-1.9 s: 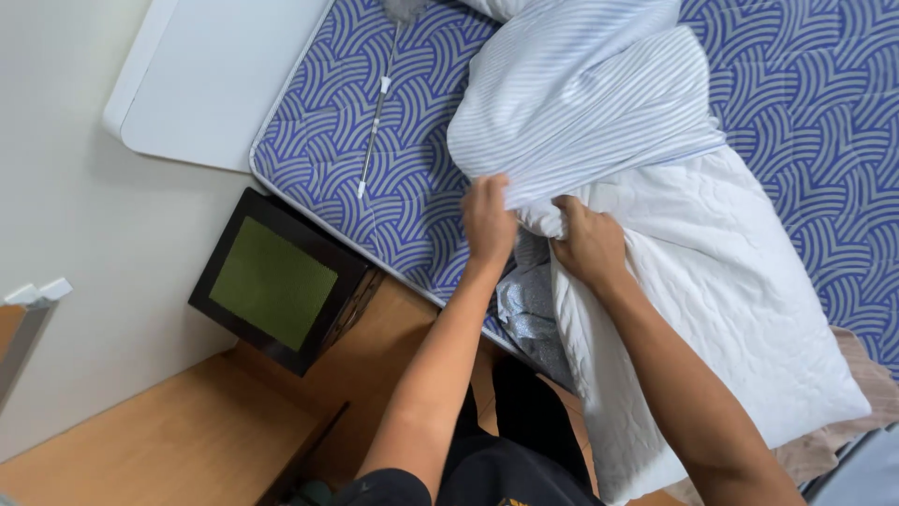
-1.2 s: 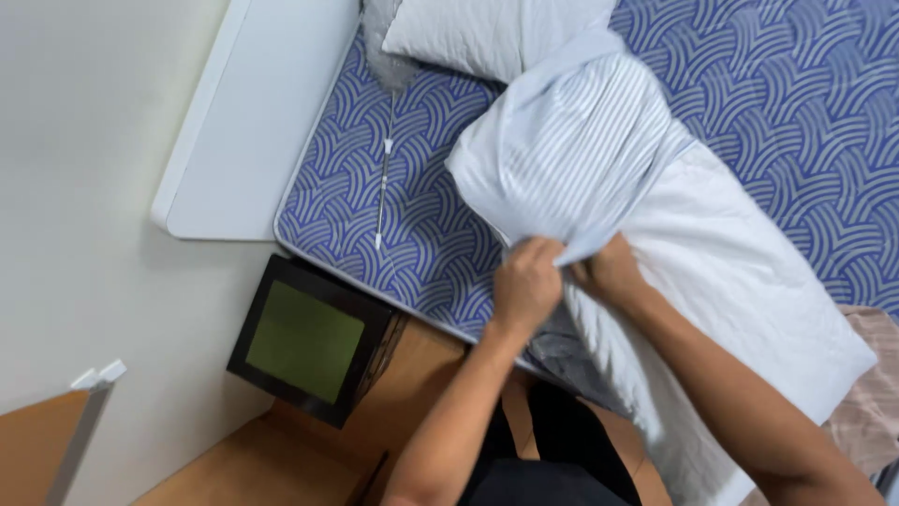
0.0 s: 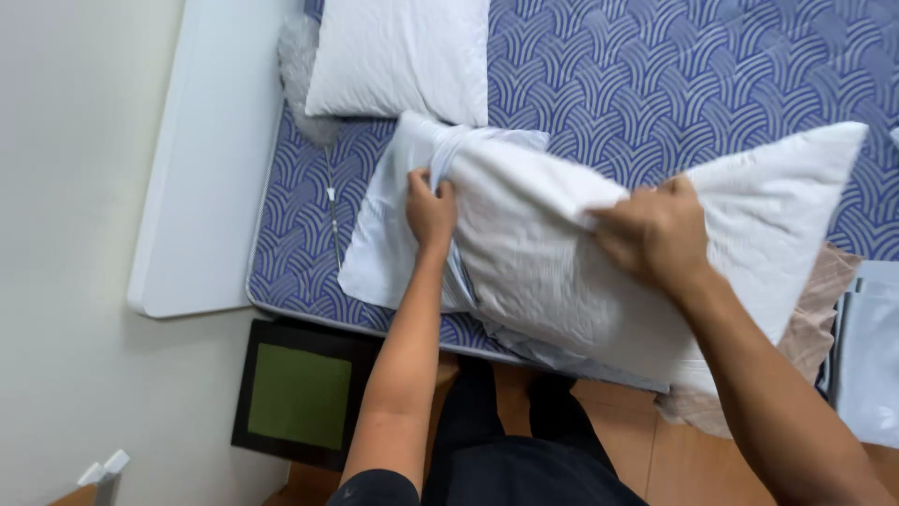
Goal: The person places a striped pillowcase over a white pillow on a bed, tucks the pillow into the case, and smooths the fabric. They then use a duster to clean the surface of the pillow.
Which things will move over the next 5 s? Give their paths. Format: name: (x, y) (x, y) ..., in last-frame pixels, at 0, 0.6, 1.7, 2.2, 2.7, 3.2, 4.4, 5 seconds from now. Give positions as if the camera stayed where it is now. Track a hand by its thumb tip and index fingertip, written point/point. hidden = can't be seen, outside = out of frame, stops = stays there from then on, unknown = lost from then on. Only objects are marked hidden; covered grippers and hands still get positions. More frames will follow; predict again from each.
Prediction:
white quilted pillow: (604, 253) (603, 290) (518, 286) (498, 294) (544, 245) (558, 260) (617, 330) (612, 299)
blue-and-white striped pillowcase: (400, 225) (377, 224) (376, 158) (385, 180) (394, 158) (391, 154) (479, 199) (491, 145)
left hand: (452, 189)/(432, 182) (449, 222)/(442, 228) (434, 241)/(430, 237) (392, 233)/(388, 219) (412, 309)/(414, 295) (490, 207)/(449, 147) (551, 325)/(531, 263) (549, 220)/(548, 185)
right hand: (600, 224)/(599, 211) (492, 287)/(519, 212) (477, 285)/(482, 223) (531, 261)/(578, 253) (530, 187)/(554, 204) (544, 296)/(576, 309) (522, 242)/(527, 235) (586, 231)/(612, 197)

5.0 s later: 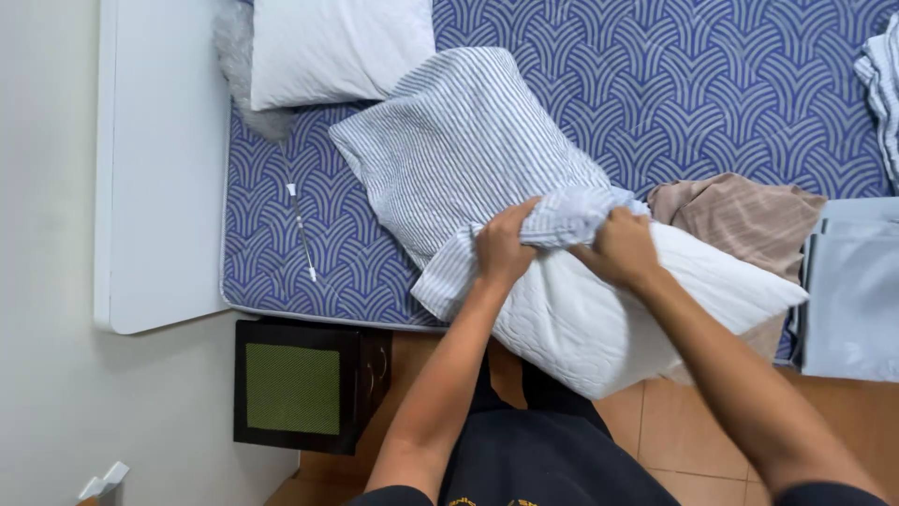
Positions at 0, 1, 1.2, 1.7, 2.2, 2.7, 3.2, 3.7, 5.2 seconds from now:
white quilted pillow: (604, 309) (632, 242) (641, 241) (601, 230) (565, 277) (542, 319) (558, 238) (577, 241) (522, 318)
blue-and-white striped pillowcase: (471, 162) (461, 168) (464, 169) (427, 163) (418, 155) (422, 178) (432, 111) (419, 131) (389, 182)
left hand: (536, 234)/(532, 199) (504, 272)/(491, 256) (515, 275)/(503, 251) (499, 301)/(483, 280) (545, 194)/(494, 158) (523, 202)/(505, 202) (475, 297)/(436, 254) (459, 242)/(462, 224) (509, 214)/(499, 205)
right hand: (573, 243)/(599, 205) (504, 255)/(507, 223) (509, 245)/(510, 232) (525, 288)/(519, 260) (563, 217)/(580, 201) (502, 247)/(507, 240) (571, 204)/(592, 173) (460, 294)/(479, 238) (510, 272)/(521, 236)

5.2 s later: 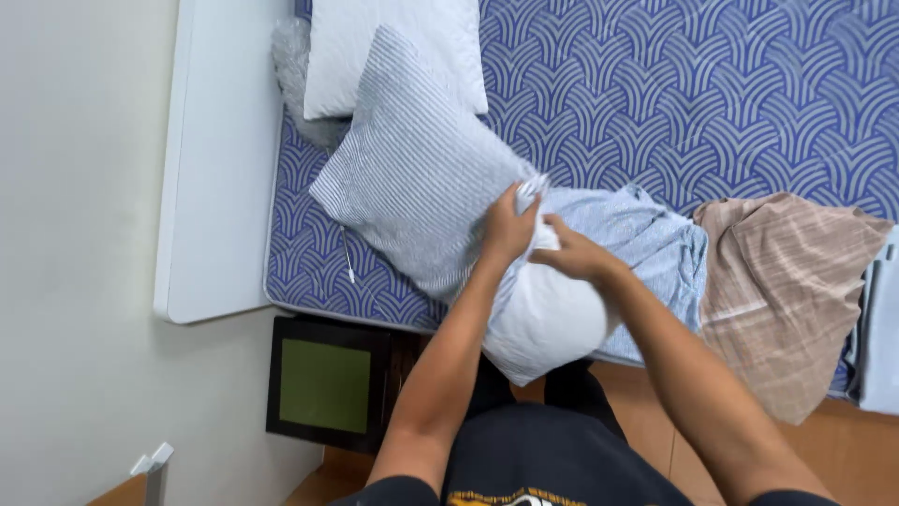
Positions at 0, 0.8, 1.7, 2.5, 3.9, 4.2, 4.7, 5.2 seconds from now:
white quilted pillow: (545, 309) (526, 231) (486, 300) (484, 301) (532, 343) (445, 378) (423, 380) (524, 292)
blue-and-white striped pillowcase: (414, 169) (408, 87) (427, 135) (442, 160) (476, 147) (409, 177) (367, 233) (342, 213)
left hand: (534, 203)/(524, 194) (357, 282)/(373, 257) (485, 242)/(475, 222) (406, 294)/(394, 286) (525, 288)/(491, 253) (438, 303)/(422, 295) (374, 365)/(354, 350) (452, 305)/(415, 289)
right hand: (534, 262)/(545, 227) (412, 270)/(409, 235) (476, 229)/(490, 231) (547, 226)/(542, 210) (526, 257)/(533, 261) (415, 324)/(422, 309) (458, 331)/(459, 293) (371, 337)/(379, 314)

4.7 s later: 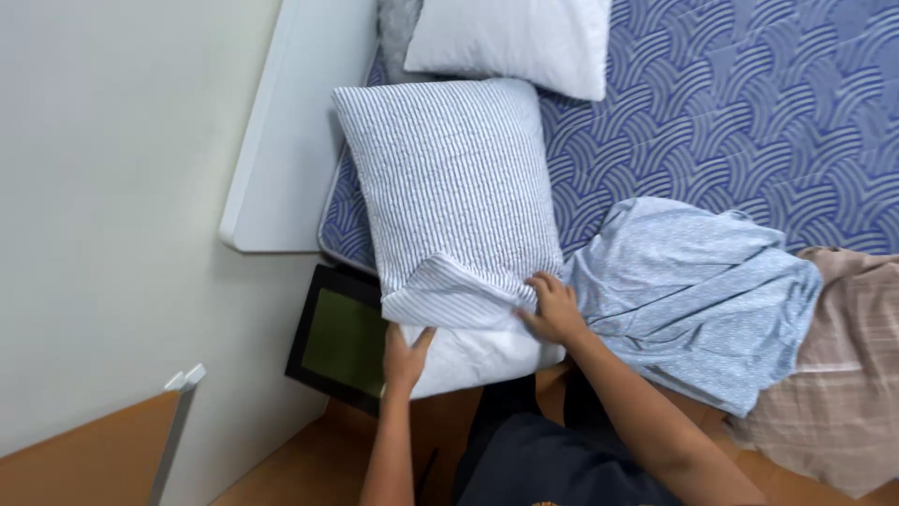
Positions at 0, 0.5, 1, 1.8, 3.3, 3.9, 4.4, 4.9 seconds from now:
white quilted pillow: (471, 354) (588, 296) (516, 280) (513, 304) (461, 293) (483, 297) (490, 305) (490, 292)
blue-and-white striped pillowcase: (452, 197) (435, 170) (428, 161) (421, 172) (552, 171) (564, 172) (576, 167) (597, 178)
left hand: (428, 327)/(408, 307) (509, 291)/(477, 266) (506, 258)/(487, 244) (428, 243)/(431, 244) (520, 293)/(517, 265) (550, 318)/(537, 266) (564, 306)/(557, 285) (564, 309)/(567, 295)
right hand: (516, 316)/(526, 279) (445, 297)/(457, 276) (515, 226)/(513, 236) (498, 225)/(501, 212) (506, 260)/(505, 253) (589, 297)/(584, 290) (584, 323)/(591, 312) (582, 343)/(583, 342)

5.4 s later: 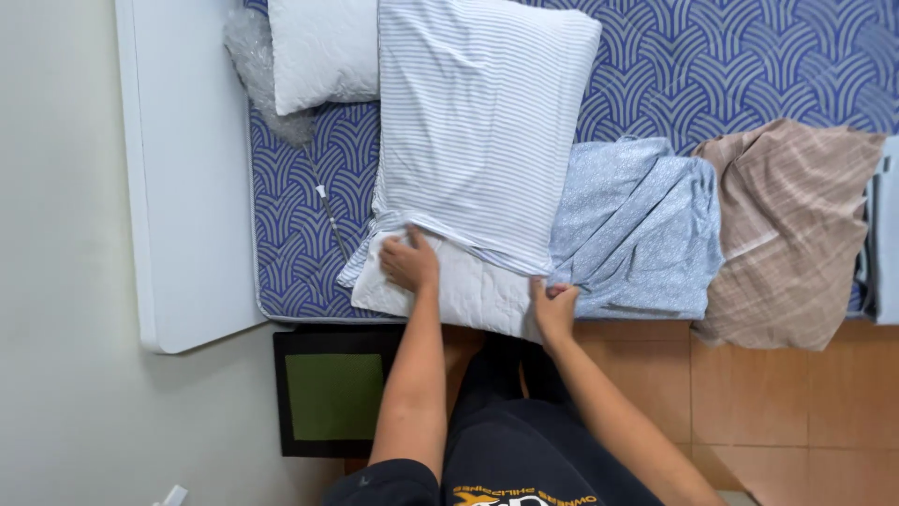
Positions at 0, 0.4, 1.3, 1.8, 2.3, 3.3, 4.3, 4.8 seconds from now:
white quilted pillow: (464, 288) (448, 278) (506, 320) (495, 304) (469, 299) (473, 298) (435, 288) (414, 289)
blue-and-white striped pillowcase: (475, 134) (472, 120) (447, 153) (460, 139) (461, 113) (449, 118) (391, 148) (391, 161)
left hand: (420, 228)/(402, 242) (422, 212)/(405, 206) (462, 235)/(451, 238) (406, 250)/(410, 249) (416, 237)/(418, 210) (416, 206)/(413, 193) (368, 271)/(374, 257) (344, 280)/(348, 268)
right hand: (541, 280)/(553, 285) (506, 269)/(504, 273) (408, 330)/(444, 276) (423, 282)/(435, 272) (459, 258)/(467, 246) (457, 260)/(462, 252) (382, 303)/(362, 276) (364, 308)/(320, 280)

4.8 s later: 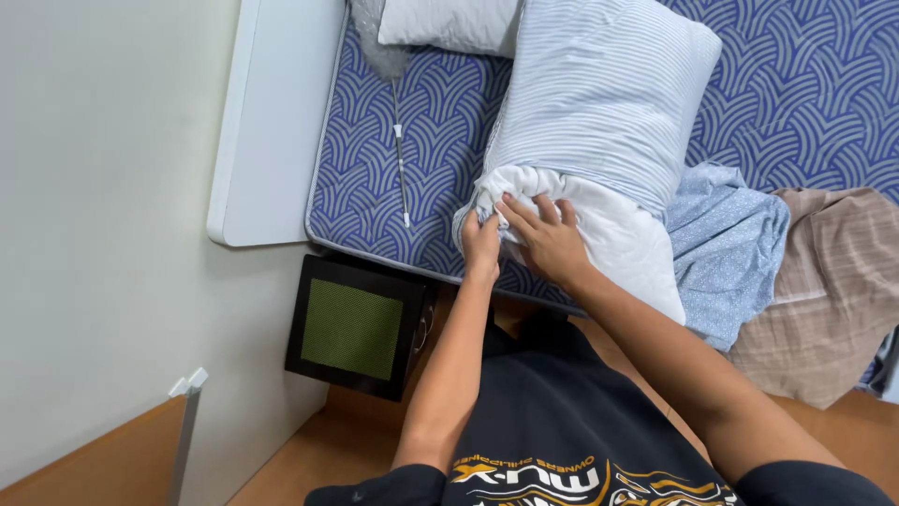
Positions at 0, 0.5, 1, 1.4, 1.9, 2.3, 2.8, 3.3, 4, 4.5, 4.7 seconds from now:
white quilted pillow: (597, 232) (609, 248) (585, 219) (577, 202) (593, 199) (588, 220) (551, 228) (567, 214) (558, 222) (587, 224) (584, 219)
blue-and-white striped pillowcase: (597, 105) (606, 127) (613, 131) (605, 112) (614, 119) (621, 152) (601, 145) (621, 151) (612, 137) (621, 131) (614, 123)
left hand: (498, 210)/(501, 201) (510, 225)/(512, 226) (514, 245)/(502, 254) (598, 230)/(609, 172) (599, 212)/(633, 183) (611, 262)/(608, 250) (525, 223)/(494, 210) (605, 268)/(603, 246) (616, 267)/(610, 278) (623, 292)/(629, 268) (621, 280)/(616, 274)
right hand: (526, 240)/(504, 198) (527, 253)/(510, 219) (613, 230)/(615, 221) (610, 247)/(591, 225) (615, 245)/(621, 250) (646, 273)/(656, 271) (612, 265)/(625, 254) (628, 222)/(636, 242) (605, 296)/(600, 287) (600, 312)/(603, 310) (603, 284)/(604, 297)

